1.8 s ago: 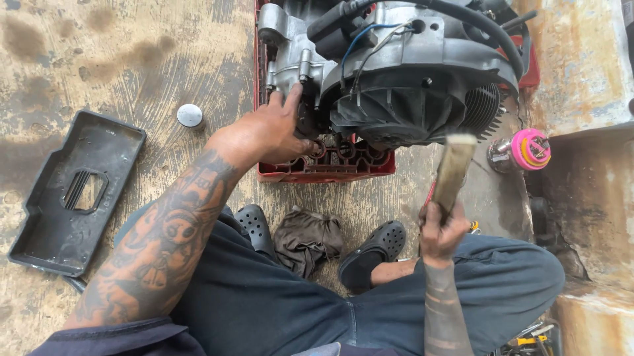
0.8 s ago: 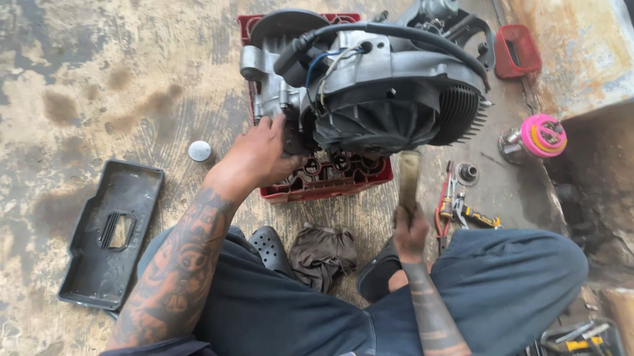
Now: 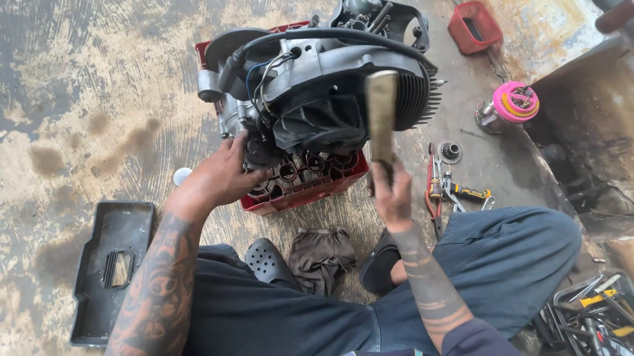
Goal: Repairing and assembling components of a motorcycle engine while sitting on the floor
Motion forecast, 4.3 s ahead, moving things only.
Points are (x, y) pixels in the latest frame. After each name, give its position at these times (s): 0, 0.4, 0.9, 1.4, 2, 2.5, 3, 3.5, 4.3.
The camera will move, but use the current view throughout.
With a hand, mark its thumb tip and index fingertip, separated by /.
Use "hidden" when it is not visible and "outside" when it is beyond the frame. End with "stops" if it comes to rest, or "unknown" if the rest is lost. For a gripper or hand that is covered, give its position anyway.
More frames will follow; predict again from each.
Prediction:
wooden-handled hammer: (381, 127) (384, 164) (374, 178) (372, 145) (375, 167) (380, 135) (386, 121) (383, 136) (385, 117)
left hand: (273, 171)/(245, 135) (276, 177)/(253, 140) (288, 170)/(266, 150) (320, 179)/(323, 129) (323, 182)/(325, 132) (326, 182)/(326, 132) (325, 179)/(326, 132) (320, 177)/(328, 132) (317, 186)/(325, 132)
right hand: (375, 167)/(370, 172) (377, 190)/(370, 198) (365, 201)/(359, 205) (361, 176)/(361, 180) (365, 193)/(360, 194) (367, 171)/(361, 168) (369, 160)/(363, 168) (369, 170)/(361, 176) (367, 161)/(361, 156)

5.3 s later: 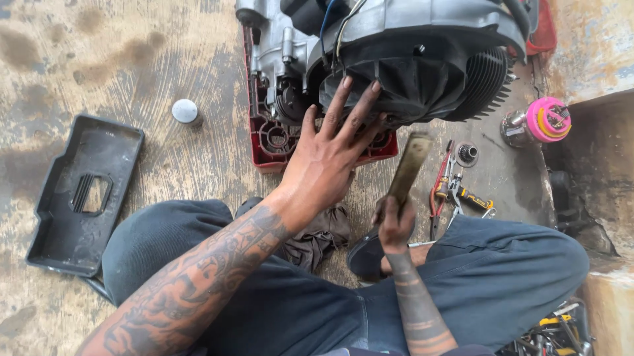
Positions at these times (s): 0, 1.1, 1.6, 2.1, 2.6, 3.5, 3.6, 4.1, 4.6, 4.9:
wooden-handled hammer: (405, 176) (407, 166) (416, 148) (420, 112) (449, 115) (404, 167) (415, 150) (390, 177) (381, 168) (425, 115)
left hand: (342, 159)/(385, 115) (367, 178)/(392, 109) (350, 166)/(391, 110) (290, 197)/(330, 158) (274, 178)/(309, 145) (298, 186)/(319, 148) (299, 197)/(320, 156) (298, 211)/(312, 162) (302, 213)/(311, 168) (303, 217)/(310, 176)
right hand: (389, 195)/(381, 203) (397, 185)/(388, 198) (401, 165)/(392, 176) (406, 142)/(389, 146) (424, 143)/(407, 148) (409, 181)/(392, 197) (409, 171)/(391, 180) (385, 191)/(366, 207) (378, 186)/(350, 209) (401, 149)/(370, 162)

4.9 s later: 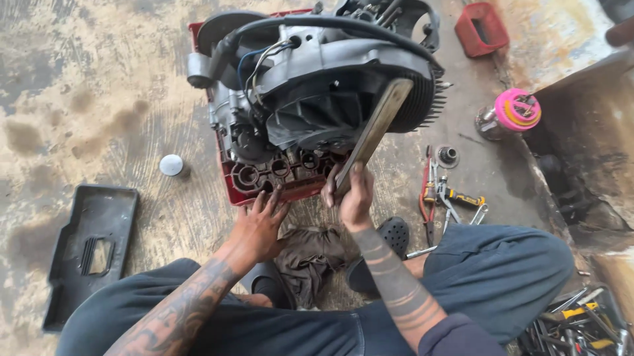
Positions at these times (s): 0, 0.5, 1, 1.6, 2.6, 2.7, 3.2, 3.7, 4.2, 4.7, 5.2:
wooden-handled hammer: (372, 133) (363, 158) (358, 176) (367, 172) (364, 176) (360, 194) (359, 168) (323, 127) (342, 147) (356, 179) (355, 188)
left hand: (287, 246)/(288, 206) (287, 248)/(288, 211) (285, 251)/(288, 213) (283, 252)/(286, 217) (282, 249)/(285, 214) (285, 252)/(287, 215) (281, 255)/(282, 217) (277, 256)/(279, 216) (294, 248)/(299, 201) (307, 215)/(298, 150) (303, 215)/(301, 159)
right hand: (357, 167)/(333, 185) (351, 182)/(335, 198) (355, 195)/(344, 211) (363, 188)/(355, 193) (359, 195)/(348, 211) (362, 206)/(350, 223) (356, 187)/(349, 195) (334, 170)/(337, 175) (356, 181)/(347, 182) (362, 201)/(356, 198) (359, 206)/(353, 209)

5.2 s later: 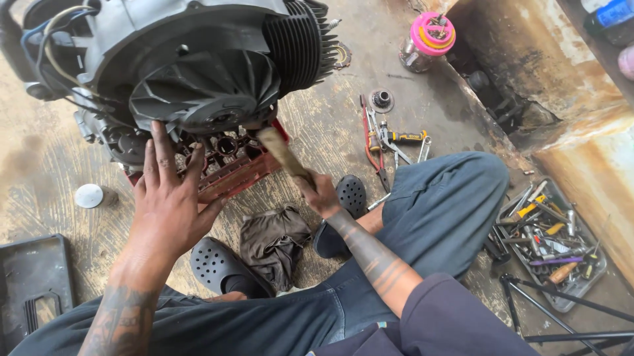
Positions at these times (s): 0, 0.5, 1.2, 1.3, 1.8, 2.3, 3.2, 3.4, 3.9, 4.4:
wooden-handled hammer: (286, 158) (268, 136) (276, 155) (274, 148) (291, 153) (266, 146) (264, 142) (273, 152) (282, 144) (283, 147)
left hand: (226, 202)/(201, 143) (226, 202)/(201, 144) (224, 204)/(201, 149) (220, 202)/(196, 151) (211, 205)/(188, 154) (219, 197)/(196, 143) (212, 208)/(193, 152) (212, 199)/(199, 146) (209, 183)/(193, 135) (204, 179)/(195, 129)
right hand: (294, 175)/(293, 179) (278, 163)/(272, 169) (287, 176)/(284, 184) (284, 174)/(283, 184) (297, 171)/(295, 179) (282, 166)/(274, 166) (281, 163)/(279, 165) (288, 167)/(288, 172) (291, 164)/(287, 169) (292, 168)/(288, 176)

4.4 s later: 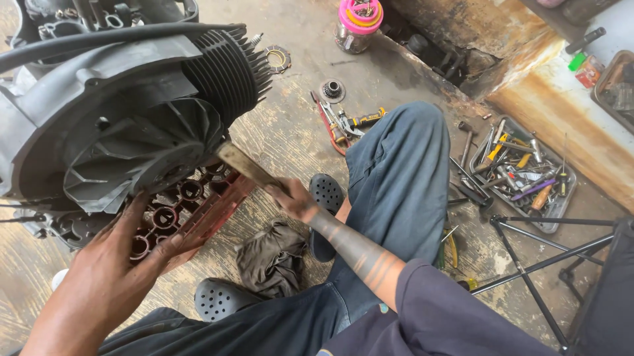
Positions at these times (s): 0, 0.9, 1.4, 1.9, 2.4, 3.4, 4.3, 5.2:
wooden-handled hammer: (253, 170) (204, 160) (208, 148) (202, 157) (207, 165) (224, 166) (202, 163) (254, 160)
left hand: (181, 237)/(155, 188) (176, 240)/(135, 185) (176, 229)/(137, 183) (174, 228)/(134, 186) (172, 227)/(135, 189) (170, 227)/(139, 198) (184, 230)/(158, 206) (193, 253)/(155, 215)
right hand: (267, 188)/(266, 196) (236, 185)/(222, 183) (256, 192)/(234, 184) (242, 185)/(234, 193) (239, 187)/(233, 190) (249, 185)/(239, 188) (230, 182)/(243, 198) (268, 181)/(284, 193)

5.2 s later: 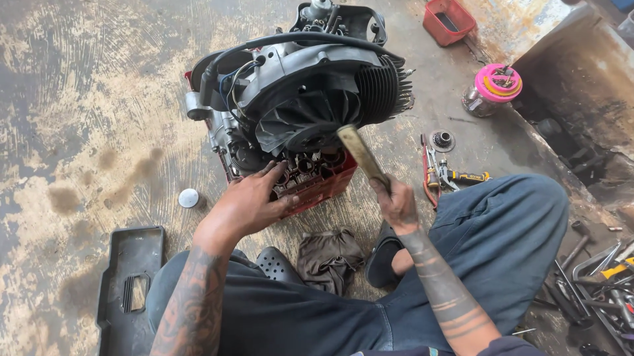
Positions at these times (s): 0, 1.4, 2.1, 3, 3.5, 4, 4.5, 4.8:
wooden-handled hammer: (364, 158) (342, 177) (356, 170) (302, 138) (328, 145) (356, 157) (380, 173) (308, 130)
left hand: (302, 197)/(285, 163) (304, 204)/(287, 162) (288, 201)/(274, 162) (289, 204)/(263, 164) (309, 199)/(276, 132) (304, 203)/(280, 140) (305, 209)/(286, 151) (304, 210)/(285, 159)
right hand: (368, 178)/(374, 196) (355, 195)/(351, 202) (367, 193)/(363, 197) (321, 162)/(311, 150) (346, 171)/(356, 179) (357, 174)/(356, 186) (378, 189)/(376, 203) (331, 155)/(340, 169)

